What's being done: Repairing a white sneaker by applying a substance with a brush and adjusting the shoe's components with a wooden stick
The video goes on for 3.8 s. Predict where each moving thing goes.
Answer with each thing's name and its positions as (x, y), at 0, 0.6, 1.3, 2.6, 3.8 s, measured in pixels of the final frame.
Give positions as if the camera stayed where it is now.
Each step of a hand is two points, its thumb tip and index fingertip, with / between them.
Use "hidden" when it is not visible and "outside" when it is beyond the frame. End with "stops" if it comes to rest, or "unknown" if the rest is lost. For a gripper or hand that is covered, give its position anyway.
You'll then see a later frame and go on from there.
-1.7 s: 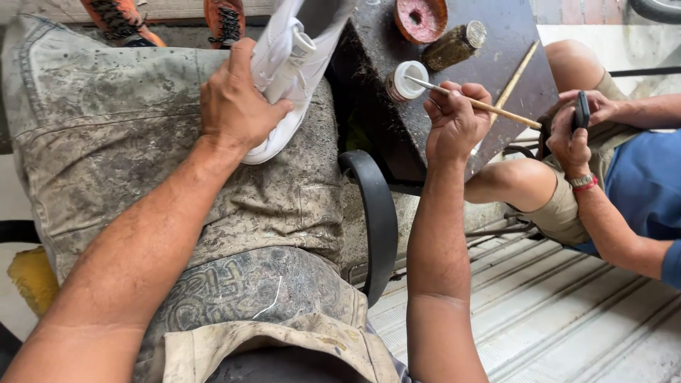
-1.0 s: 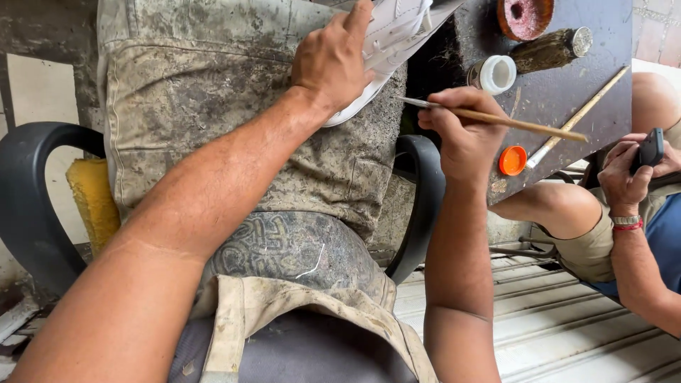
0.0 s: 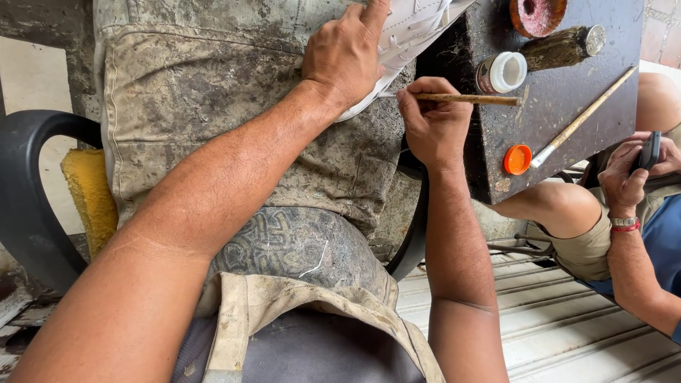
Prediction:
white sneaker: (398, 36) (399, 35) (404, 35) (379, 29) (378, 47)
thin wooden-handled brush: (451, 98) (455, 99) (447, 109) (448, 74) (453, 233)
left hand: (382, 67)/outside (385, 70)/outside (385, 69)/(383, 4) (392, 89)/(342, 13) (386, 95)/(382, 49)
right hand: (403, 90)/(409, 94) (406, 88)/(412, 94) (406, 91)/(412, 99) (421, 93)/(400, 105) (375, 189)/(422, 163)

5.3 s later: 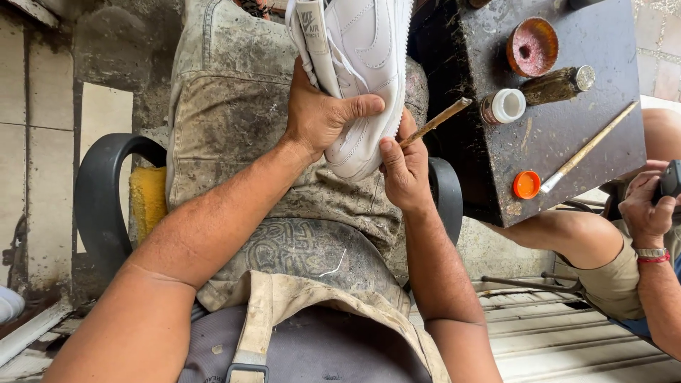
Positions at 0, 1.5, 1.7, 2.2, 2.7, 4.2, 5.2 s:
white sneaker: (360, 62) (305, 159) (283, 164) (287, 160) (287, 159) (286, 160) (292, 161)
thin wooden-handled brush: (421, 131) (417, 176) (442, 180) (389, 206) (402, 191) (385, 211) (381, 195)
left hand: (380, 100)/(339, 54) (311, 192)/(319, 116) (331, 202)/(338, 156) (336, 209)/(326, 164) (339, 201)/(334, 157) (355, 192)/(333, 160) (328, 208)/(348, 129)
right hand: (388, 138)/(382, 102) (368, 216)/(367, 181) (413, 199)/(400, 182) (347, 211)/(374, 180) (362, 178)/(375, 170) (356, 186)/(371, 185) (354, 196)/(368, 177)

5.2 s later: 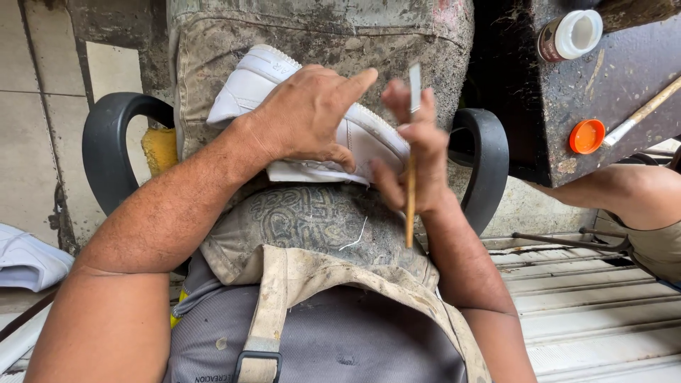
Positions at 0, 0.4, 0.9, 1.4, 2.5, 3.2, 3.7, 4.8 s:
white sneaker: (306, 119) (305, 119) (304, 118) (317, 126) (330, 91) (323, 104) (298, 75) (288, 73)
thin wooden-handled brush: (412, 157) (429, 155) (410, 153) (542, 126) (484, 83) (474, 57) (397, 80) (399, 7)
left hand: (350, 172)/(371, 76) (333, 179)/(365, 91) (370, 164)/(359, 113) (300, 145)/(327, 93) (303, 82)/outside (379, 28)/outside outside outside
right hand: (379, 159)/(396, 136) (391, 137)/(414, 120) (377, 126)/(393, 130) (531, 75)/(508, 67) (454, 29)/(456, 22) outside (367, 26)/(376, 21) outside

